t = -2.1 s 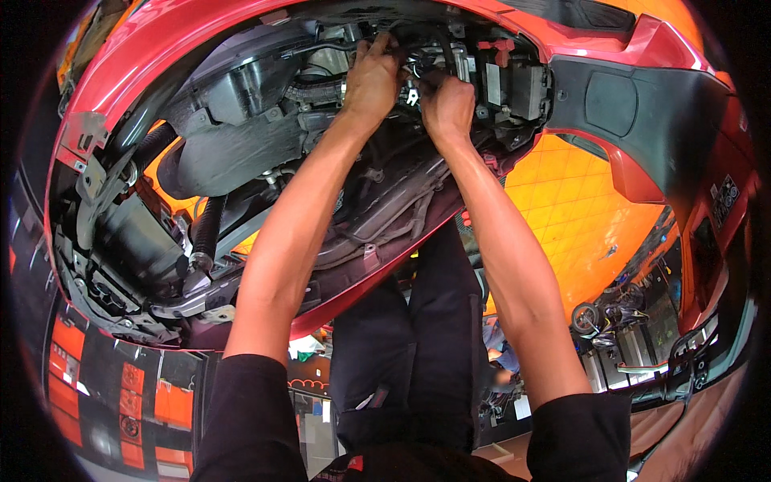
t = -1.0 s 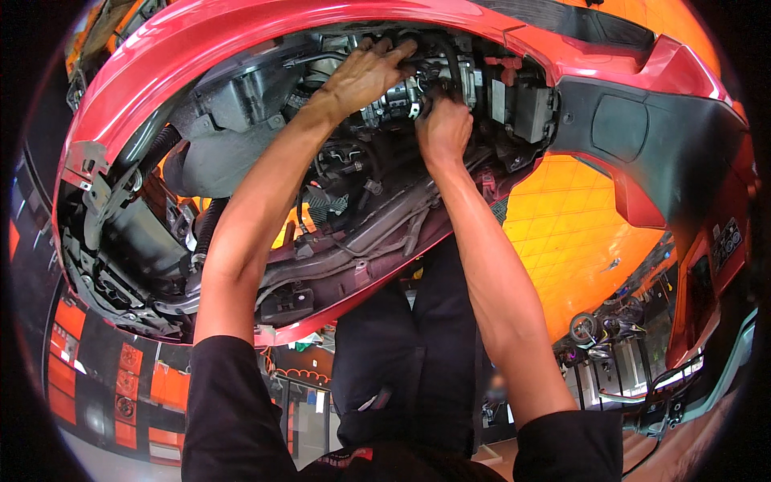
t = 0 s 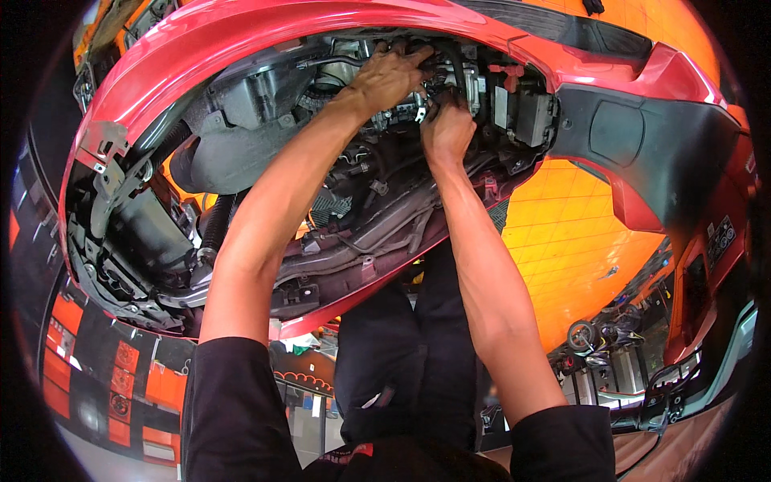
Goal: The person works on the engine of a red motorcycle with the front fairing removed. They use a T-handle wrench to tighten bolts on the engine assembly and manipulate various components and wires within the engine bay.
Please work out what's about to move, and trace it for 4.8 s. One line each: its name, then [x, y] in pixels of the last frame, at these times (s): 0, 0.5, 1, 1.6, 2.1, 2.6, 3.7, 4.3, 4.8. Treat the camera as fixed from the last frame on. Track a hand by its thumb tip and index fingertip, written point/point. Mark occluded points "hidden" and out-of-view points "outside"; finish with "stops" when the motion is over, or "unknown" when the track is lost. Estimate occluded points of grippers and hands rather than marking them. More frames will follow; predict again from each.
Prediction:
left hand: [419, 84]/[428, 76] [415, 74]/[423, 68] [416, 72]/[420, 70] [409, 74]/[424, 67] [406, 89]/[419, 76] [405, 92]/[425, 78] [415, 83]/[429, 74] [395, 99]/[413, 71] [365, 108]/[357, 84]
right hand: [434, 104]/[441, 97] [437, 101]/[436, 94] [429, 112]/[442, 92] [437, 99]/[447, 86] [434, 91]/[441, 67] [418, 89]/[431, 62] [466, 127]/[473, 115] [449, 139]/[454, 128] [461, 92]/[471, 81]

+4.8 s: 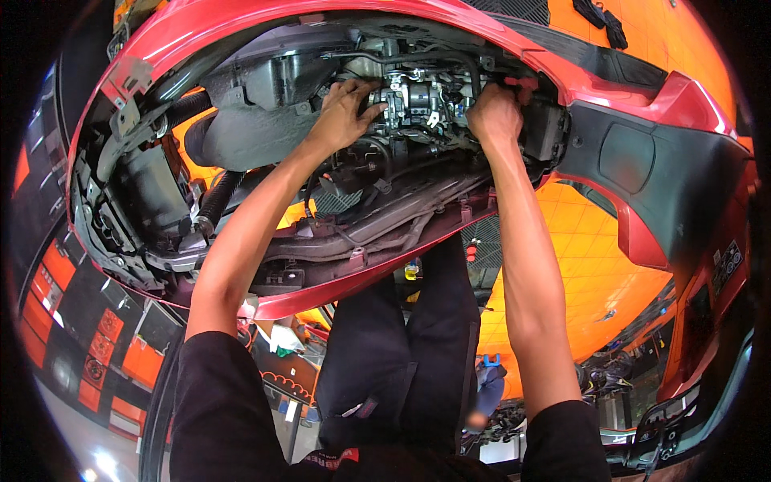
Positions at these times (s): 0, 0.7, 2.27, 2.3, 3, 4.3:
left hand: [383, 107]/[379, 83] [388, 108]/[384, 83] [381, 78]/[379, 63] [380, 77]/[381, 62] [366, 112]/[368, 87] [316, 265]/[306, 228]
right hand: [479, 106]/[490, 97] [481, 125]/[490, 119] [474, 113]/[480, 97] [474, 114]/[481, 96] [531, 160]/[532, 168] [435, 206]/[437, 205]

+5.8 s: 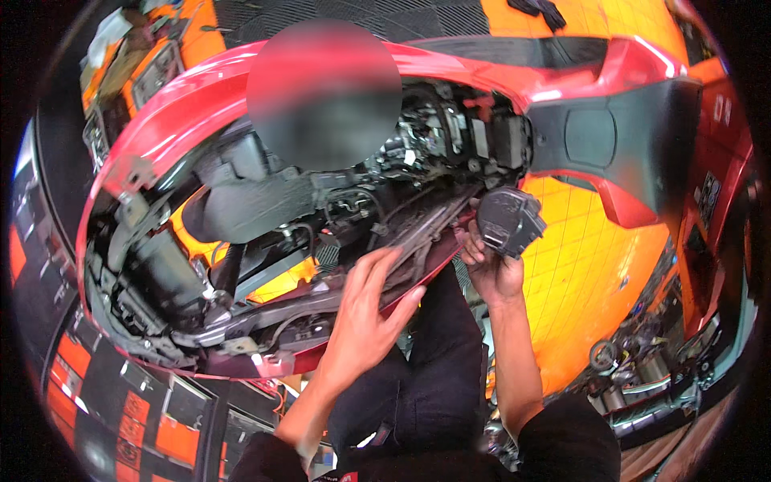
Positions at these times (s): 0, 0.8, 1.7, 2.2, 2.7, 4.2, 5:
black plastic engine module: [510, 221] [333, 184] [331, 148] [340, 138] [337, 139] [340, 125] [335, 124]
left hand: [421, 295]/[398, 247] [345, 182]/[340, 172] [345, 156]/[336, 140] [361, 155]/[327, 126] [361, 149]/[325, 122] [359, 142]/[343, 126] [356, 136]/[343, 121]
right hand: [508, 232]/[478, 212] [362, 179]/[360, 153] [397, 151]/[396, 139] [399, 115]/[387, 96] [395, 109]/[383, 89] [374, 124]/[382, 106] [374, 120]/[388, 113]

